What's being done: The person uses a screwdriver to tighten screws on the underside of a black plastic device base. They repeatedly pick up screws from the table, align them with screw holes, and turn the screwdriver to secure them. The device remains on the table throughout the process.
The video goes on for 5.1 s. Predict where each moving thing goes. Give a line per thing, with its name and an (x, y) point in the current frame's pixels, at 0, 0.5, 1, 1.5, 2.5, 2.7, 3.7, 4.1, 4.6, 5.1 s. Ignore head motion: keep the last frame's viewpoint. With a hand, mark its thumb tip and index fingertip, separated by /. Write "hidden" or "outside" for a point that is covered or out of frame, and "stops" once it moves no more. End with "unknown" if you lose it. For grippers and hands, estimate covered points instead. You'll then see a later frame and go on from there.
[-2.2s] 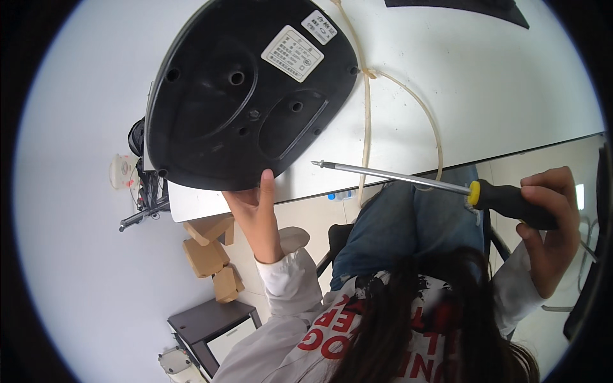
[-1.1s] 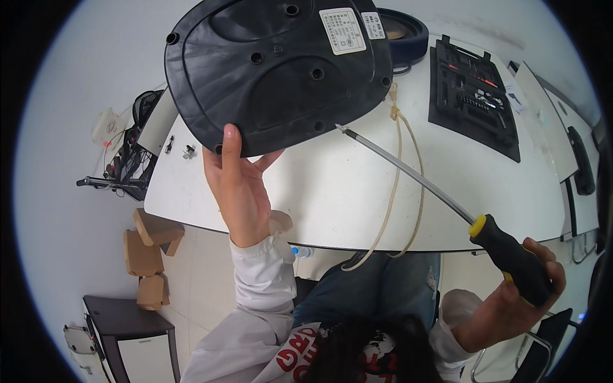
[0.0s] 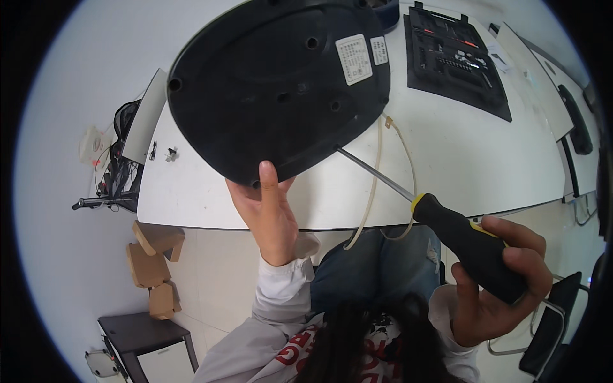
black and yellow screwdriver: (426, 208) (421, 224) (424, 210) (421, 207) (458, 208) (462, 208) (443, 205) (437, 211) stops
left hand: (260, 161)/(243, 146) (269, 167)/(244, 146) (272, 168)/(257, 146) (278, 166)/(261, 146) (341, 179)/(296, 148) (340, 181)/(296, 149) (333, 190)/(290, 161) (319, 190)/(291, 166) (315, 191)/(289, 164) (315, 190)/(285, 161)
right hand: (443, 268)/(511, 248) (435, 301)/(478, 254) (446, 269)/(472, 232) (452, 249)/(463, 229) (483, 242)/(490, 219) (479, 252)/(495, 213) (461, 256)/(495, 195) (460, 261)/(476, 223) (459, 263)/(479, 227) (463, 259)/(482, 233)

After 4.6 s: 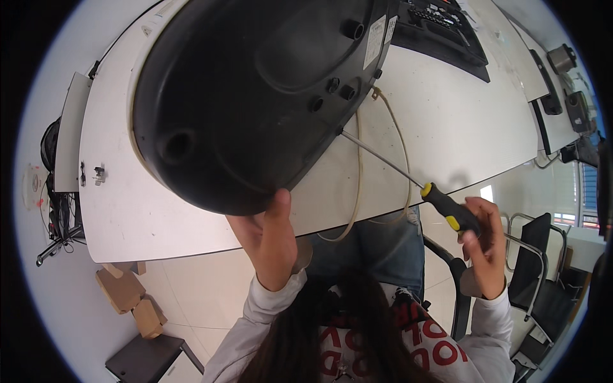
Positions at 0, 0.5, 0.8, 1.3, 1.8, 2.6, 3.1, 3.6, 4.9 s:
left hand: (285, 194)/(241, 163) (284, 192)/(233, 158) (288, 191)/(236, 163) (290, 194)/(248, 169) (293, 205)/(252, 175) (290, 201)/(248, 174) (288, 198)/(240, 171) (286, 196)/(231, 169) (292, 200)/(240, 169)
right hand: (458, 241)/(473, 201) (460, 235)/(475, 206) (478, 230)/(469, 211) (469, 225)/(469, 205) (471, 221)/(465, 202) (449, 231)/(475, 192) (452, 231)/(476, 192) (450, 233)/(474, 191) (468, 228)/(469, 206)

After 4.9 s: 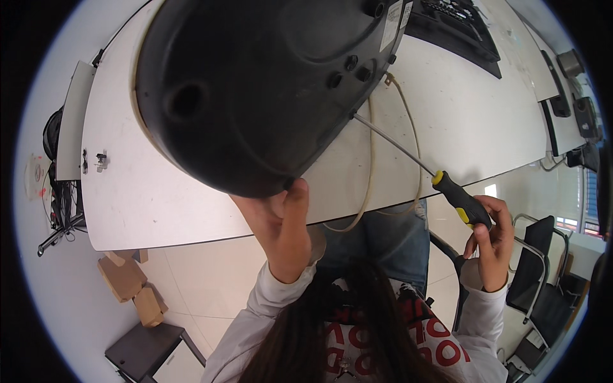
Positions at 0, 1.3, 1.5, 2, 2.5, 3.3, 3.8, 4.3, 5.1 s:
black and yellow screwdriver: (434, 175) (440, 164) (436, 164) (438, 178) (429, 232) (430, 241) (428, 244) (423, 259) (396, 248)
small silver screw: hidden (163, 103) (163, 103) (196, 142) (285, 230) (283, 241) (294, 251) (292, 235) (280, 181)
left hand: (301, 186)/(247, 152) (153, 125)/(152, 101) (166, 109)/(164, 93) (146, 110)/(144, 104) (288, 247)/(271, 238) (286, 256)/(271, 240) (295, 269)/(280, 258) (306, 259)/(289, 231) (249, 180)/(223, 151)
right hand: (478, 222)/(479, 200) (493, 199)/(469, 184) (492, 197)/(466, 182) (493, 220)/(467, 198) (490, 265)/(476, 226) (489, 264)/(463, 241) (491, 265)/(469, 235) (488, 288)/(469, 251) (445, 296)/(450, 254)

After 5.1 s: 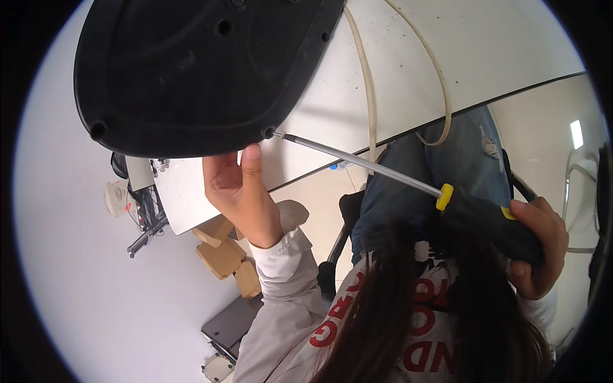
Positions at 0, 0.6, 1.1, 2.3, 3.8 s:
black and yellow screwdriver: (436, 193) (432, 187) (425, 180) stops
left hand: (245, 141)/(223, 124) (247, 134)/(228, 117) (253, 133)/(228, 116) (251, 135)/(232, 120) (293, 130)/(250, 120)
right hand: (502, 269)/(514, 203) (497, 275)/(515, 202) (488, 267)/(518, 194) (483, 250)/(525, 184) (477, 249)/(489, 194)

